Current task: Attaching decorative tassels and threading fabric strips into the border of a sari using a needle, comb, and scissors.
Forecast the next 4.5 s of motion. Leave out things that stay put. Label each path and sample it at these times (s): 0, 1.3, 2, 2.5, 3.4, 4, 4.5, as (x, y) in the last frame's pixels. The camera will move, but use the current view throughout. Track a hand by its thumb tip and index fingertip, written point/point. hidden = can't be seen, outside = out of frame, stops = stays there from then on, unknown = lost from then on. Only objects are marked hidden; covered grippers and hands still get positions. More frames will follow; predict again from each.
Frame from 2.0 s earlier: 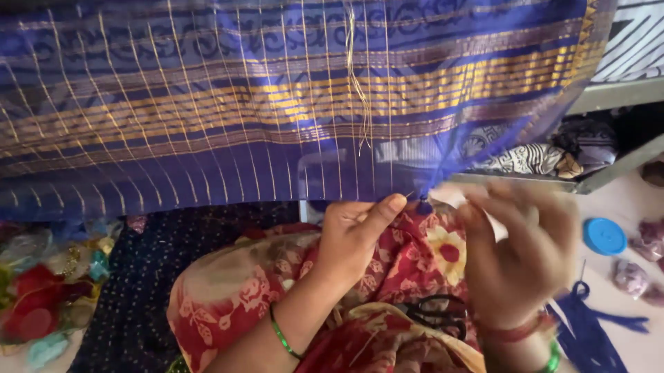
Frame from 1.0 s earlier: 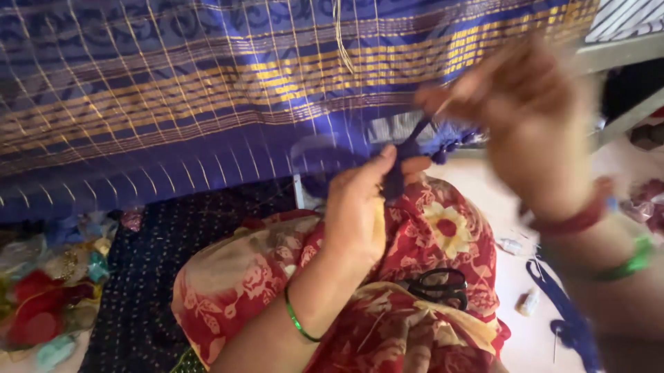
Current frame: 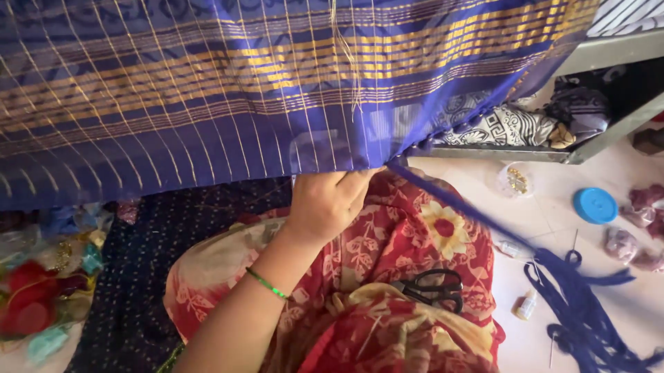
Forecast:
pink plastic comb: hidden hidden (491, 258) (395, 209) (409, 171) (566, 216) (522, 210)
blue silk thread bundle: (451, 199) (371, 195) (346, 173) (347, 175) (319, 195) (357, 190) (376, 212)
blue sari with gold border: (285, 83) (286, 133) (290, 109) (262, 111) (253, 102) (274, 98) (293, 97)
left hand: (369, 172)/(380, 157) (375, 156)/(378, 153) (349, 137)/(354, 140) (349, 150)/(358, 158) (350, 152)/(350, 166) (364, 161)/(367, 175) (370, 163)/(349, 186)
right hand: (631, 346)/(619, 339) (437, 208)/(446, 170) (493, 297)/(488, 293) (458, 186)/(445, 177) (467, 149)/(442, 145) (515, 200)/(531, 192) (436, 188)/(450, 191)

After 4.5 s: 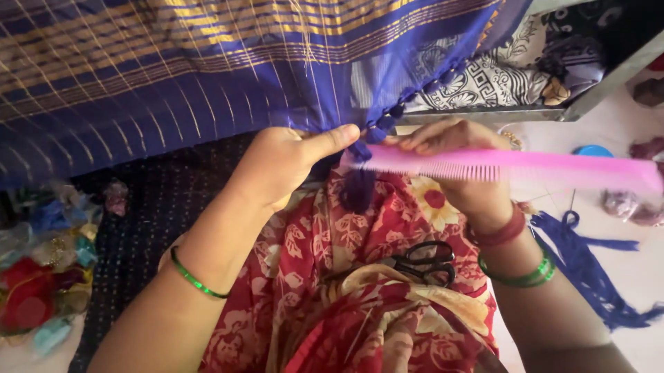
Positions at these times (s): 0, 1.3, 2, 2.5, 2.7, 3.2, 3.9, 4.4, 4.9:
pink plastic comb: (498, 166) (419, 152) (349, 243) stops
blue silk thread bundle: (358, 184) (330, 155) (339, 154) (350, 157) (354, 161) (359, 182) (333, 157) (333, 159) hidden
thin gold thread: (353, 166) hidden hidden hidden hidden (371, 158) (357, 111) (355, 125) (384, 182)
blue sari with gold border: (259, 67) (230, 75) (242, 65) (254, 62) (249, 64) (254, 74) (247, 65) (249, 68) (251, 74)
left hand: (347, 133)/(329, 159) (332, 122)/(340, 135) (343, 163)/(358, 169) (367, 141)/(373, 155) (356, 155)/(351, 151) (361, 162)/(366, 160) (366, 148)/(364, 143) (361, 145)/(361, 146) (364, 152)/(377, 152)
right hand: (415, 153)/(431, 156) (388, 160)/(368, 150) (378, 152)/(370, 130) (366, 157)/(363, 159) (368, 169)/(363, 145) (371, 166)/(365, 177) (356, 75)/(347, 57) (353, 102)/(350, 100) (398, 210)/(398, 204)

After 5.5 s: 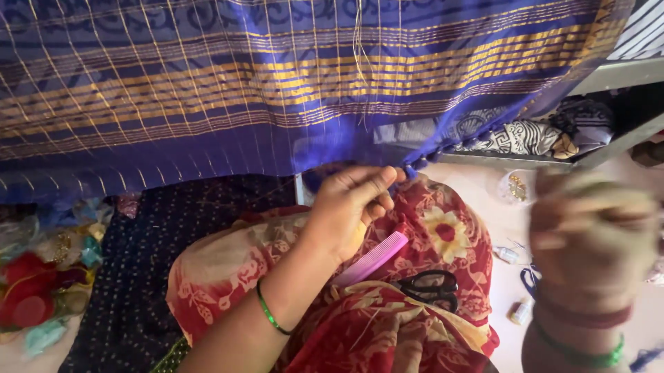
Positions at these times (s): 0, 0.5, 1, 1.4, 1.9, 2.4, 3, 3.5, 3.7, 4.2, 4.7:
blue silk thread bundle: hidden hidden hidden hidden hidden (380, 189) (355, 191) (335, 193) (346, 193) (372, 193) (338, 197)
thin gold thread: (456, 189) (397, 193) (404, 202) (399, 211) (389, 204) (424, 166) (349, 160) (331, 160) (352, 168) (380, 192) (358, 178)
blue sari with gold border: (296, 91) (302, 91) (299, 93) (298, 94) (299, 91) (284, 77) (283, 85) (271, 86) (276, 93) (291, 93) (290, 90)
left hand: (385, 175)/(395, 176) (393, 178)/(404, 179) (394, 175)/(404, 176) (387, 175)/(396, 176) (385, 169)/(388, 177) (382, 174)/(387, 175) (376, 183)/(380, 182) (364, 175)/(356, 166) (367, 185)/(368, 174) (369, 193)/(370, 184) (367, 184)/(360, 181)
right hand: (571, 223)/(566, 231) (419, 245)/(397, 200) (421, 246)/(413, 202) (411, 244)/(410, 218) (413, 217)/(408, 206) (515, 167)/(492, 146) (361, 168)/(299, 131) (342, 159)/(282, 121) (365, 159)/(301, 127) (398, 198)/(393, 176) (379, 175)/(354, 161)

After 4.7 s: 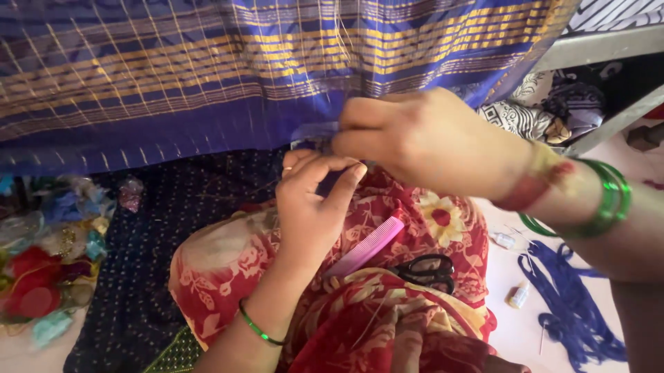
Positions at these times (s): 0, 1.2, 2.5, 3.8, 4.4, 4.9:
blue silk thread bundle: (332, 181) (331, 177) (356, 180) (380, 177) (386, 177) (386, 177)
thin gold thread: (351, 161) (373, 161) (379, 164) (381, 161) (373, 158) (387, 166)
blue sari with gold border: (280, 75) (281, 79) (312, 85) stops
left hand: (360, 168)/(353, 165) (360, 167)/(354, 158) (383, 172)/(362, 161) (377, 158)/(369, 146) (362, 159)/(361, 155) (382, 174)/(380, 168)
right hand: (371, 156)/(345, 142) (419, 189)/(387, 167) (388, 160)/(388, 165) (389, 163)/(390, 164) (387, 162)/(391, 163) (402, 168)/(402, 158)

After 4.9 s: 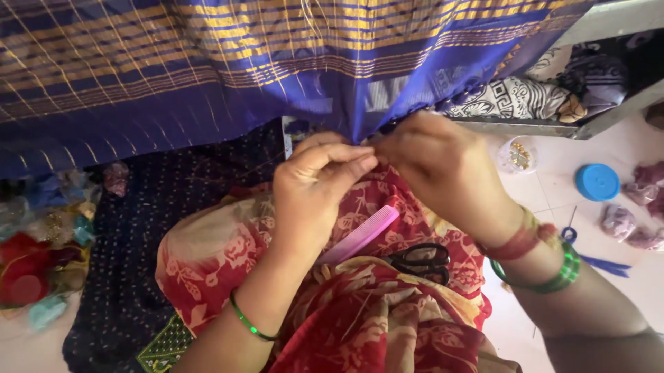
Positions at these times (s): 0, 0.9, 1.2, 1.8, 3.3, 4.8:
left hand: (368, 161)/(366, 155) (357, 153)/(358, 150) (363, 166)/(364, 163) (374, 179)/(369, 167) (361, 150)/(357, 151) (368, 155)/(360, 151)
right hand: (389, 155)/(388, 145) (383, 154)/(370, 138) (384, 168)/(383, 149) (382, 160)/(383, 152) (389, 157)/(384, 145) (397, 149)/(397, 145)

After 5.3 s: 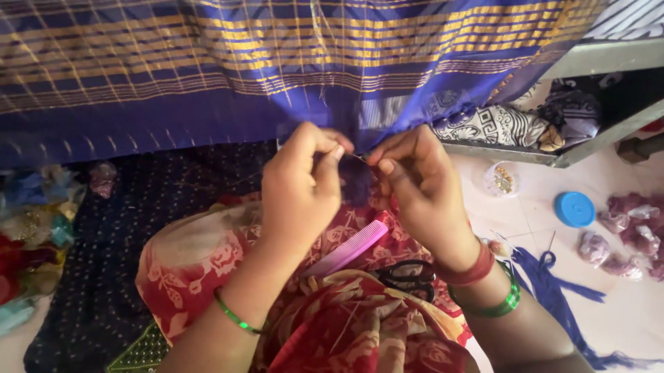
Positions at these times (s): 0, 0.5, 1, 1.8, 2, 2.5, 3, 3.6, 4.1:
black-handled scissors: (388, 276) (388, 276) (388, 276) (425, 250) (398, 210) (396, 198) (427, 196) (429, 145) (416, 136)
blue silk thread bundle: (356, 181) (344, 146) (364, 108) (337, 118) (335, 121) (332, 123) (320, 141) (333, 143) (333, 145)
thin gold thread: (357, 156) (350, 149) (355, 108) (334, 115) (331, 117) (329, 121) hidden hidden hidden
left hand: (336, 145)/(333, 149) (345, 166)/(344, 165) (343, 107)/(339, 110) (323, 122)/(319, 130) (318, 124)/(315, 127) (316, 126)/(313, 131) (339, 97)/(340, 85) (336, 119)/(349, 120) (339, 121)/(349, 123)
right hand: (384, 160)/(390, 156) (386, 227)/(384, 222) (452, 328)/(440, 295) (452, 307)/(465, 297) (451, 265)/(457, 259) (444, 248)/(448, 246) (457, 247)/(470, 237) (464, 198)/(490, 163) (449, 190)/(486, 158)

